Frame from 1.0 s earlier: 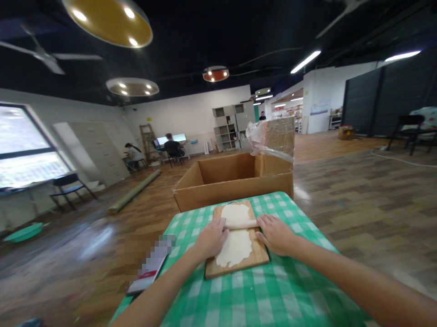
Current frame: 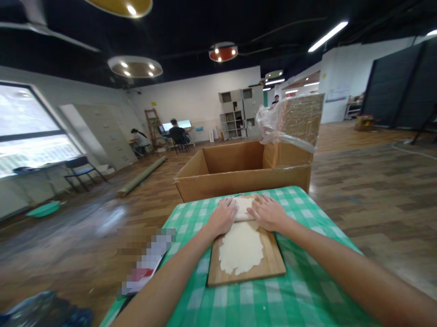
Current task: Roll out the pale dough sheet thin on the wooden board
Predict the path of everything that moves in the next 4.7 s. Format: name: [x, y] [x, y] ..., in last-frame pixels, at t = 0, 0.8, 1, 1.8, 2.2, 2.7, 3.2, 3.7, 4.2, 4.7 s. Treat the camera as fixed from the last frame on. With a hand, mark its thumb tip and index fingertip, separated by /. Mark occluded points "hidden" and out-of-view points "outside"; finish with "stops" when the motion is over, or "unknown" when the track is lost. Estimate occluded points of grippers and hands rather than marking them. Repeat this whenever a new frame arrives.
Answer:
wooden rolling pin: [242, 218] [241, 253] [237, 244] [242, 195] [264, 187] [288, 243] [299, 246] [247, 224] [236, 231] [238, 220]
pale dough sheet: [241, 238] [241, 238] [241, 238] [245, 236] [252, 222] [245, 237] [246, 239] stops
left hand: [236, 210]/[238, 205] [235, 276]/[227, 241] [234, 271]/[222, 233] [231, 255]/[216, 225] [224, 249]/[210, 224] [249, 293]/[241, 245] unknown
right hand: [251, 213]/[253, 205] [265, 255]/[262, 249] [260, 241]/[260, 240] [244, 209]/[249, 205] [259, 198]/[266, 197] [266, 240]/[270, 236] [275, 242]/[281, 249] [253, 231]/[258, 231] [242, 228]/[236, 216] [241, 211]/[240, 204]

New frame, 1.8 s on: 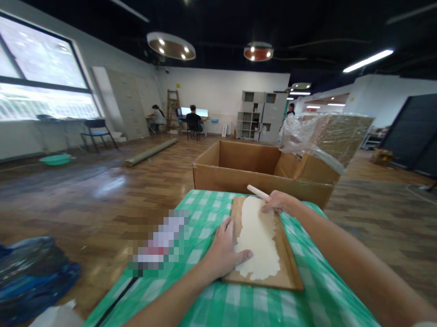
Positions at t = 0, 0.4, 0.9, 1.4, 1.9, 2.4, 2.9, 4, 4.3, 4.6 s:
wooden rolling pin: [265, 197] [291, 195] [323, 259] [340, 267] [275, 228] [257, 232] [257, 221] [255, 214] [259, 220] [271, 235]
pale dough sheet: [257, 238] [267, 227] [263, 240] [262, 243] stops
left hand: [250, 254]/[235, 220] [245, 246]/[232, 218] [275, 299]/[270, 248] unknown
right hand: [265, 211]/[271, 209] [283, 205]/[292, 207] [300, 251]/[299, 247] [315, 256]/[313, 263] [281, 237]/[284, 239] [265, 231]/[258, 217] [262, 213]/[259, 206] [261, 206]/[260, 198] [264, 212]/[263, 205] [282, 242]/[280, 222]

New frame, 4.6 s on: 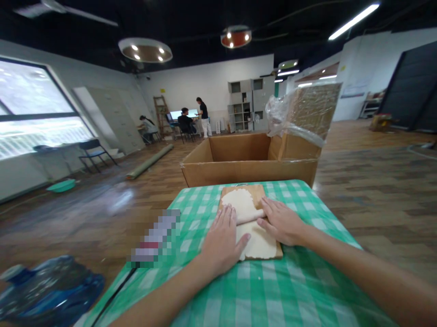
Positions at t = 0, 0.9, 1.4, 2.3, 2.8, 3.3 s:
wooden rolling pin: [249, 217] [241, 198] [243, 205] [247, 200] [245, 203] [238, 210]
left hand: [249, 237]/[237, 212] [234, 190]/[235, 185] [236, 198]/[231, 191] [243, 195]/[242, 190] [240, 203]/[236, 197] [225, 215]/[225, 209]
right hand: [258, 221]/[260, 203] [246, 188]/[245, 184] [246, 196]/[249, 193] [249, 203]/[251, 193] [249, 210]/[248, 198] [251, 215]/[244, 200]

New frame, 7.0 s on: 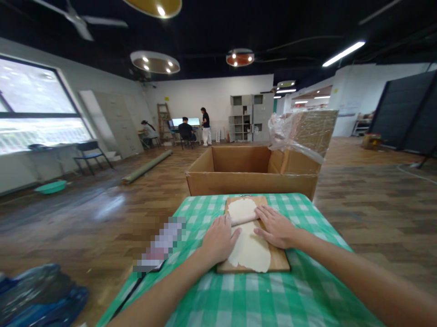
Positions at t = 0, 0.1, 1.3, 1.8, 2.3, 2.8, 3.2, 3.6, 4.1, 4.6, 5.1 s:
wooden rolling pin: [244, 219] [244, 215] [244, 197] [241, 208] [246, 225] [247, 224] [271, 204] [271, 200] [276, 193] [288, 186] [280, 190]
pale dough sheet: [247, 236] [247, 236] [247, 236] [247, 236] [247, 236] [247, 236] [246, 237] [245, 236] [249, 219] [261, 211] [257, 229]
left hand: [238, 228]/[232, 216] [237, 222]/[231, 212] [235, 192]/[235, 194] [236, 205]/[234, 203] [235, 222]/[234, 229] [235, 207]/[232, 205] [242, 208]/[235, 204] [242, 208]/[237, 205] [248, 190]/[243, 189] [257, 222]/[254, 222] [249, 215]/[248, 212]
right hand: [255, 230]/[255, 211] [253, 225]/[254, 208] [250, 190]/[246, 187] [247, 208]/[250, 202] [256, 231]/[254, 218] [268, 226]/[267, 226] [286, 212]/[287, 215] [286, 211]/[286, 211] [290, 206]/[289, 207] [297, 202]/[296, 202] [289, 205]/[290, 207]

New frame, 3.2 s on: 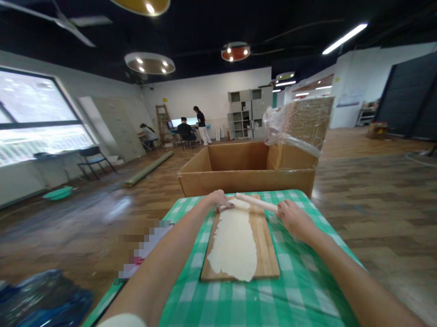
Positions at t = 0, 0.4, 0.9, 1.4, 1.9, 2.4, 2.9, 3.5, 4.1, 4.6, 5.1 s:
wooden rolling pin: [262, 204] [262, 200] [267, 192] [280, 184] [270, 189] [252, 204] [243, 214] [241, 216] [271, 192] [256, 203] [265, 210]
pale dough sheet: [234, 241] [234, 240] [235, 222] [244, 215] [244, 233] stops
left hand: [232, 209]/[226, 206] [232, 209]/[227, 206] [236, 190]/[231, 189] [239, 227]/[237, 226] [236, 217]/[236, 214] [238, 224]/[234, 209] [235, 226]/[231, 212] [234, 226]/[230, 215] [233, 225]/[231, 211] [246, 240]/[247, 221] [245, 240]/[245, 219]
right hand: [278, 213]/[279, 215] [278, 211]/[278, 211] [281, 206]/[281, 207] [289, 201]/[289, 201] [280, 205]/[282, 207] [258, 222]/[260, 222] [252, 229]/[252, 226] [251, 230]/[249, 221] [270, 207]/[275, 213] [257, 218]/[262, 220] [259, 212]/[258, 213]

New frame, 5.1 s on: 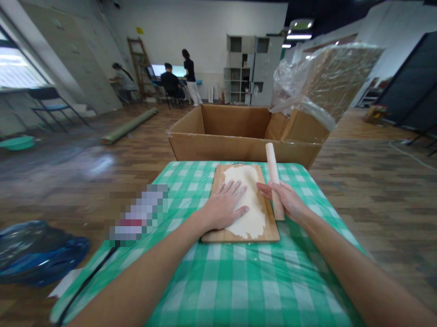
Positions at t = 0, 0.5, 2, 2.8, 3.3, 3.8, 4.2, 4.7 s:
wooden rolling pin: [274, 181] [281, 182] [270, 186] [274, 198] [280, 191] [240, 251] [237, 252] [242, 249]
left hand: [248, 208]/[248, 188] [232, 190]/[233, 181] [251, 212]/[248, 190] [247, 205]/[242, 186] [221, 175]/[225, 174] [210, 171]/[214, 173] [210, 172]/[214, 173] [214, 177]/[214, 176]
right hand: [266, 182]/[264, 183] [274, 181]/[276, 187] [255, 205]/[247, 191] [269, 194]/[273, 186] [277, 195]/[278, 197] [257, 262]/[254, 255] [249, 266]/[252, 252] [258, 206]/[264, 208]

